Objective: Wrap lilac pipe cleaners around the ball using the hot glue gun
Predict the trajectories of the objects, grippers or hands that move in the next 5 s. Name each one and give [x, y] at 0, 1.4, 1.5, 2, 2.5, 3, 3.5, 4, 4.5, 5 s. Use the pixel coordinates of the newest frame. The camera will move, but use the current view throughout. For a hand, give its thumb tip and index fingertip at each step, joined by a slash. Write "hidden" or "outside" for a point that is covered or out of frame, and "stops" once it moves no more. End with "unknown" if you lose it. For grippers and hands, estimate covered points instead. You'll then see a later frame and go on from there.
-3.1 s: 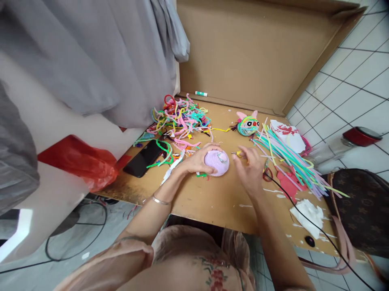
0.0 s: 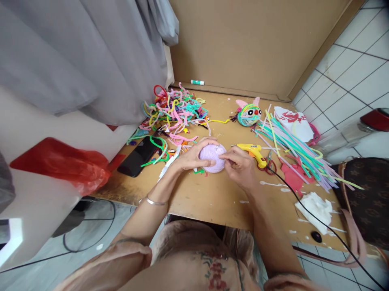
lilac pipe-cleaner-wrapped ball: [213, 158] [214, 161] [214, 161] [213, 162] [213, 163] [214, 163] stops
left hand: [215, 165]/[219, 147] [216, 155]/[220, 151] [216, 155]/[220, 151] [216, 155]/[220, 151] [216, 156]/[222, 152] [216, 157]/[221, 152] [218, 156]/[222, 153] [219, 157]/[224, 155] [221, 160]/[225, 157] [221, 161]/[226, 158]
right hand: [227, 160]/[217, 159] [225, 167]/[218, 168] [226, 167]/[219, 167] [226, 164]/[222, 165] [223, 162]/[221, 164] [224, 162]/[222, 166] [222, 162]/[221, 168] [227, 163]/[223, 166] [225, 164]/[223, 169] [226, 166]/[223, 171]

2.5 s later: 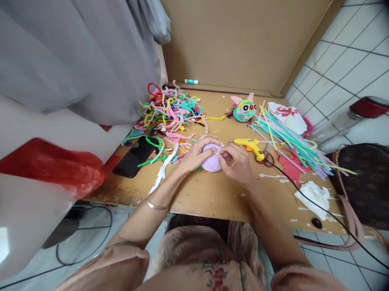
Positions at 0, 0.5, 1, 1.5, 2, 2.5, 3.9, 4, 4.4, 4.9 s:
left hand: [214, 151]/[219, 147] [214, 152]/[219, 147] [216, 151]/[220, 148] [217, 151]/[222, 150] [219, 154]/[224, 151] [219, 156]/[224, 152] [221, 158]/[227, 154] stops
right hand: [221, 156]/[219, 159] [222, 156]/[221, 160] [221, 157]/[220, 162] [225, 157]/[222, 160] [224, 158]/[222, 164] [225, 160]/[222, 166] [230, 163]/[226, 166] [230, 164]/[226, 166] [228, 163]/[225, 169] [232, 163]/[229, 169]

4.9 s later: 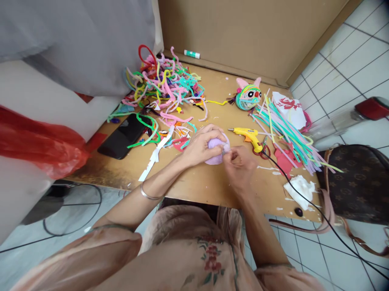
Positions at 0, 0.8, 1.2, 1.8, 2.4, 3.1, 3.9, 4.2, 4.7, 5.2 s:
lilac pipe-cleaner-wrapped ball: [216, 150] [216, 150] [216, 151] [217, 150] [216, 151] [216, 150] [213, 143] stops
yellow hot glue gun: [250, 137] [250, 137] [250, 137] [250, 137] [250, 137] [250, 137] [260, 125] [256, 141] [250, 139] [250, 139]
left hand: [220, 147]/[225, 143] [221, 147]/[225, 143] [221, 148]/[226, 144] [222, 148]/[225, 144] [221, 147]/[224, 143] [222, 146]/[225, 143] [214, 134]/[216, 130] stops
right hand: [231, 153]/[227, 158] [227, 152]/[224, 151] [229, 151]/[225, 157] [231, 150]/[228, 155] [227, 150]/[225, 148] [229, 147]/[224, 154] [255, 131]/[263, 130] [248, 141]/[256, 139] [248, 143]/[253, 142] [247, 143]/[252, 148]

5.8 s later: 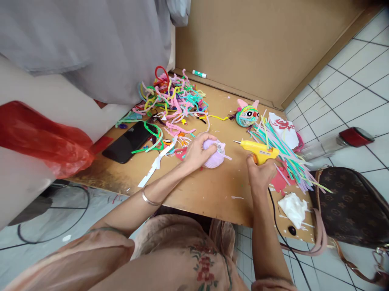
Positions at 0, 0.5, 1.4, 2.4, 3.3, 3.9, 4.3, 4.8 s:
yellow hot glue gun: [260, 150] [243, 153] [248, 155] [244, 155] [251, 153] [251, 152] [251, 152] [247, 156]
left hand: [214, 146]/[216, 142] [219, 152]/[221, 147] [220, 155]/[222, 150] [213, 146]/[216, 142] stops
right hand: [249, 156]/[255, 157] [239, 152]/[241, 149] [229, 156]/[228, 159] [240, 158]/[251, 160] [249, 158]/[253, 156] [250, 159]/[253, 154] [249, 159]/[254, 153] [244, 159]/[252, 157]

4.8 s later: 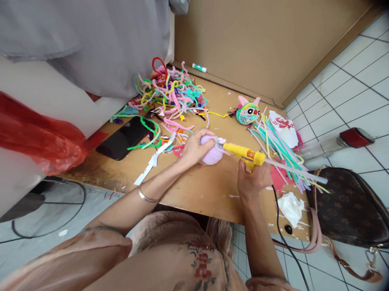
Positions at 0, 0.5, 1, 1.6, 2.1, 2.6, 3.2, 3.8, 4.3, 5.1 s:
yellow hot glue gun: [247, 155] [245, 163] [240, 156] [250, 163] [245, 154] [250, 157] [250, 157] [246, 155] [247, 155] [242, 162]
left hand: [211, 141]/[214, 137] [211, 140]/[214, 137] [212, 140]/[214, 137] [212, 140]/[214, 136] [215, 145]/[219, 142] [218, 148]/[220, 144] [218, 147]/[220, 144] [211, 141]/[214, 138] stops
right hand: [244, 158]/[252, 156] [243, 163]/[248, 162] [241, 162]/[245, 161] [248, 164]/[254, 161] [247, 152]/[254, 154] [225, 148]/[229, 157] [227, 149]/[230, 156] [244, 160]/[253, 162] [245, 159]/[255, 159] [240, 164]/[243, 166]

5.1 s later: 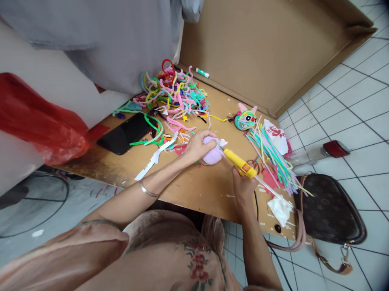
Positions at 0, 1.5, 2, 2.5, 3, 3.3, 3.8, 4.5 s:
yellow hot glue gun: [241, 164] [236, 162] [235, 167] [233, 163] [235, 170] [232, 167] [234, 167] [235, 170]
right hand: [237, 166]/[240, 168] [234, 165]/[233, 167] [238, 162]/[234, 160] [239, 155]/[235, 157] [241, 162]/[237, 163] [238, 159]/[235, 163] [237, 160]/[235, 163] [235, 164]/[234, 166]

